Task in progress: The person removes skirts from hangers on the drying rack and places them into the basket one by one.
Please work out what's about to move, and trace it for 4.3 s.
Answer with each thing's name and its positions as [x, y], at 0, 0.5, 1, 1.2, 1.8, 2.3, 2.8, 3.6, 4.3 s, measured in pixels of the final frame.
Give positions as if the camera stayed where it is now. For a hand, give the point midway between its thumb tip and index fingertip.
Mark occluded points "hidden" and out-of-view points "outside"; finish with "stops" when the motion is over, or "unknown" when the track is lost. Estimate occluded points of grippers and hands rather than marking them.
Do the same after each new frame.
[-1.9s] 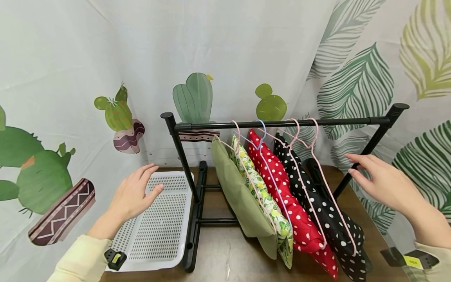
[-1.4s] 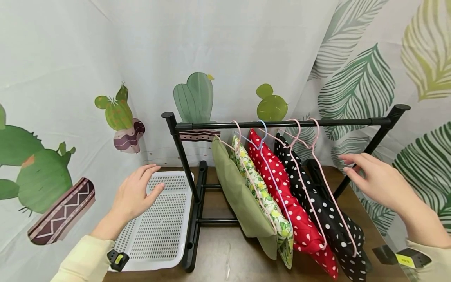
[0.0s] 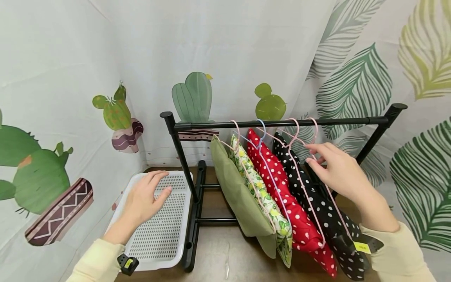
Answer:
left hand: [170, 181] [175, 182] [177, 182] [177, 183] [179, 184] [183, 186] [190, 186] [204, 191] [210, 193]
right hand: [309, 154] [291, 153] [279, 152] [272, 152] [254, 151] [248, 151] [242, 152] [237, 151] [237, 152]

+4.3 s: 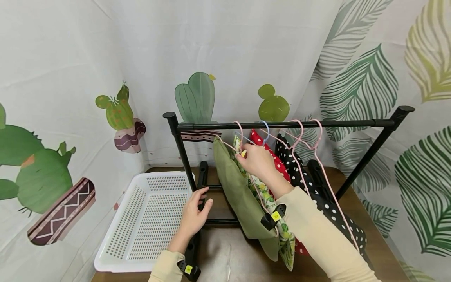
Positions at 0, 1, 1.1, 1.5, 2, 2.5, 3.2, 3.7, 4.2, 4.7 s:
left hand: [212, 195] [216, 202] [216, 203] [217, 204] [215, 206] [216, 207] [219, 208] [222, 206] stops

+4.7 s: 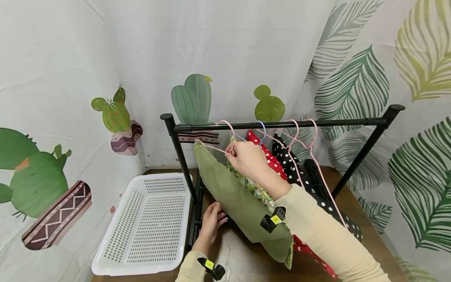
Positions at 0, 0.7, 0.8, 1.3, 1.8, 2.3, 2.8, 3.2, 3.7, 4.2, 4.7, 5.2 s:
olive green skirt: [236, 200] [237, 201] [237, 201] [236, 203] [236, 201] [236, 202] [234, 203] [232, 204] [230, 204] [224, 203] [220, 202] [217, 203]
left hand: [219, 203] [221, 202] [221, 203] [217, 205] [218, 206] [218, 207] [214, 206] [209, 204] [202, 202] [194, 200] [187, 202] [183, 204]

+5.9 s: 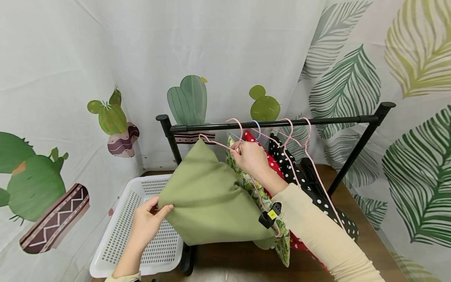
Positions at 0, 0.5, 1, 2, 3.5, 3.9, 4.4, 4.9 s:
olive green skirt: [211, 201] [208, 200] [205, 197] [202, 198] [193, 196] [188, 195] [182, 190] [167, 185]
left hand: [171, 205] [162, 205] [151, 201] [146, 198] [129, 188] [123, 179] [118, 169] [110, 159]

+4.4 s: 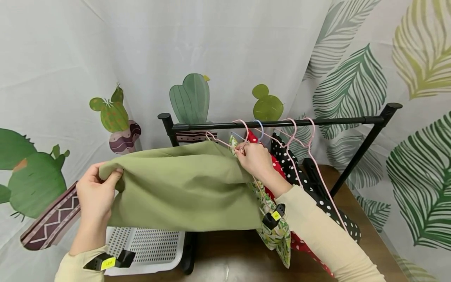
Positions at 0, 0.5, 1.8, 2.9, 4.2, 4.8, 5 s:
olive green skirt: [183, 190] [169, 184] [129, 186] [147, 196] [163, 211] [171, 223] [171, 223]
left hand: [120, 167] [111, 157] [84, 154] [122, 168] [146, 207] [165, 215] [166, 217]

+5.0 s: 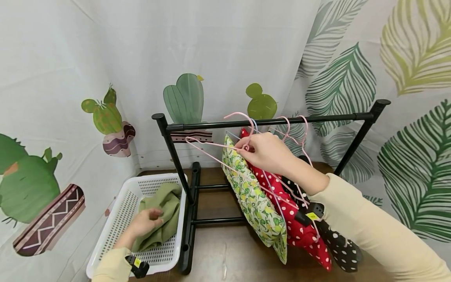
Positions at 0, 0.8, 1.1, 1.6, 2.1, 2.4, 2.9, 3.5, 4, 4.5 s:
pink wire hanger: [242, 150] [257, 148] [264, 147] [271, 147] [282, 146] [289, 145] [301, 144] [314, 143] [325, 146] [339, 150]
left hand: [163, 218] [165, 209] [170, 206] [177, 203] [179, 200] [180, 200] [182, 200] [187, 201] stops
right hand: [238, 150] [252, 150] [259, 149] [266, 148] [279, 148] [287, 147] [302, 145] [320, 145] [332, 150] [345, 154]

